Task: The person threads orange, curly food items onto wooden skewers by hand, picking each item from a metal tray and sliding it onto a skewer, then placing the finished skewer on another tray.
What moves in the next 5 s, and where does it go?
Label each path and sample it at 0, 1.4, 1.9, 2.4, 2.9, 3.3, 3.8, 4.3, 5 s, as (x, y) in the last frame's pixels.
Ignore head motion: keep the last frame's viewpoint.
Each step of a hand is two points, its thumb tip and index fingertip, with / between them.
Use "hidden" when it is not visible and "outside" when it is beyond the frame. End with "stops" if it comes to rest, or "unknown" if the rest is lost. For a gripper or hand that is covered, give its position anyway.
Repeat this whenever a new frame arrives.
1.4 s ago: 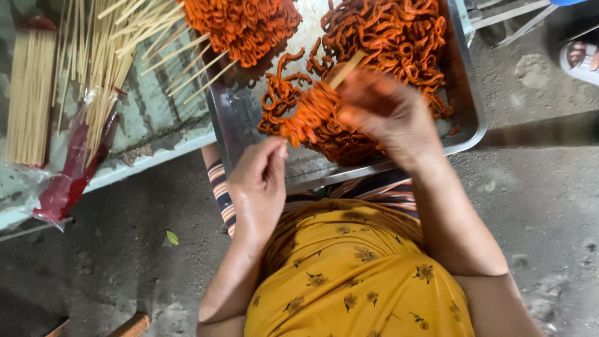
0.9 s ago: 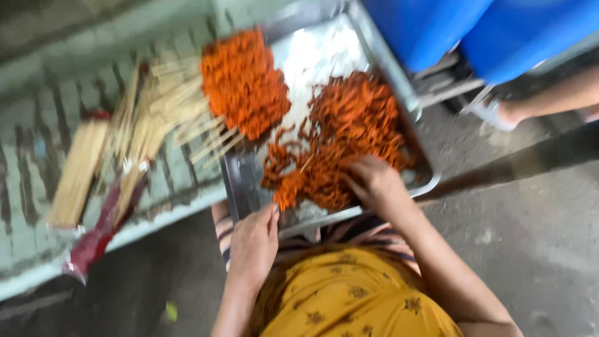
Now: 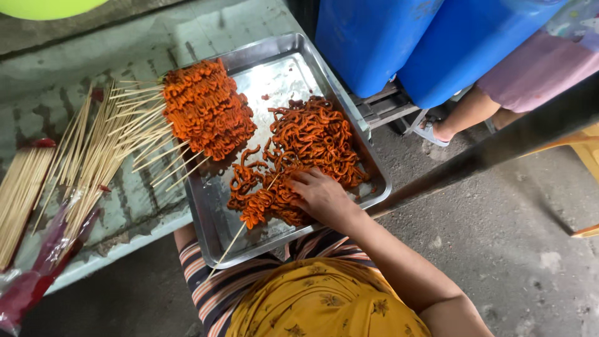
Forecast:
wooden skewer threaded with orange food: (256, 208) (254, 202) (249, 198) (277, 197) (278, 196) (275, 197) (277, 196) (272, 199) (271, 197)
curly orange food strand: hidden (303, 167) (311, 172) (320, 162) (318, 154) (316, 153) (312, 142) (311, 145) (308, 153)
left hand: (201, 130)/(197, 117) (226, 232)/(223, 220) (227, 227)/(227, 220) (248, 231)/(247, 222) (250, 230)/(247, 221) (246, 232)/(244, 222) (250, 235)/(247, 223) (247, 233)/(245, 223) (245, 232)/(242, 221)
right hand: (292, 202)/(287, 185) (315, 156)/(308, 149) (319, 163)/(317, 157) (332, 153)/(328, 150) (332, 147)/(325, 142) (330, 149)/(325, 144) (326, 155)/(325, 142) (330, 144)/(323, 136) (324, 153)/(319, 142)

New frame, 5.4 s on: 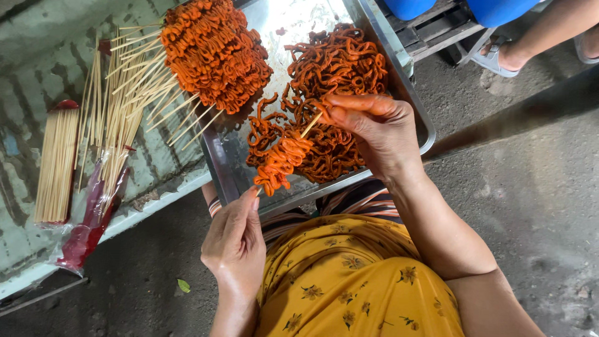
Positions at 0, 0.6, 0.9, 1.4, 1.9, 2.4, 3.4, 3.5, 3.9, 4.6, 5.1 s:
wooden skewer threaded with orange food: (285, 159) (290, 160) (291, 162) (285, 159) (285, 160) (287, 160) (288, 160) (288, 156) (281, 155) (257, 154) (244, 161)
curly orange food strand: (324, 110) (327, 109) (331, 119) (324, 110) (322, 113) (322, 113) (304, 139) (304, 137) hidden hidden hidden
left hand: (257, 203)/(253, 191) (258, 199)/(254, 188) (258, 201)/(255, 190) (256, 201)/(251, 190) (256, 200)/(252, 190) (259, 201)/(254, 190) (258, 201)/(255, 186) (259, 200)/(254, 186) (251, 198)/(245, 189) (230, 198)/(224, 192) (222, 204)/(213, 197)
right hand: (343, 115)/(341, 97) (345, 103)/(338, 92) (343, 110)/(322, 97) (347, 102)/(343, 92) (340, 110)/(341, 95) (339, 111)/(340, 96) (320, 137)/(320, 122) (322, 132)/(319, 117) (399, 95)/(397, 86) (324, 137)/(330, 130) (352, 124)/(352, 115)

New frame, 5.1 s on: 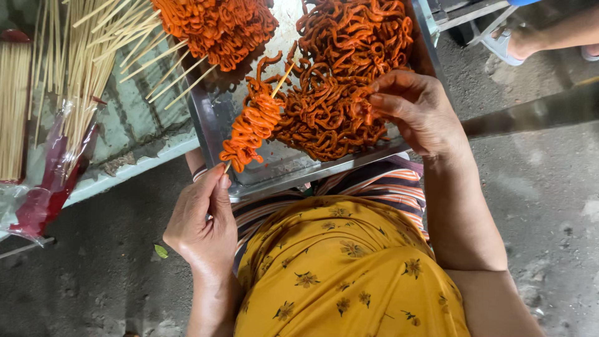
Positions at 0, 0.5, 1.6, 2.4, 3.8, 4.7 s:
wooden skewer threaded with orange food: (253, 129) (251, 128) (258, 131) (271, 134) (294, 137) (290, 144)
curly orange food strand: (366, 105) (361, 106) (348, 107) (345, 103) (348, 96) (341, 99)
left hand: (223, 175)/(215, 166) (221, 173)/(213, 164) (228, 176)/(222, 168) (239, 173)/(233, 165) (254, 173)/(250, 165) (248, 180)/(247, 169)
right hand: (376, 99)/(376, 89) (357, 106)/(361, 98) (364, 99)/(357, 86) (352, 109)/(345, 99) (359, 83)/(346, 82) (354, 97)/(346, 90)

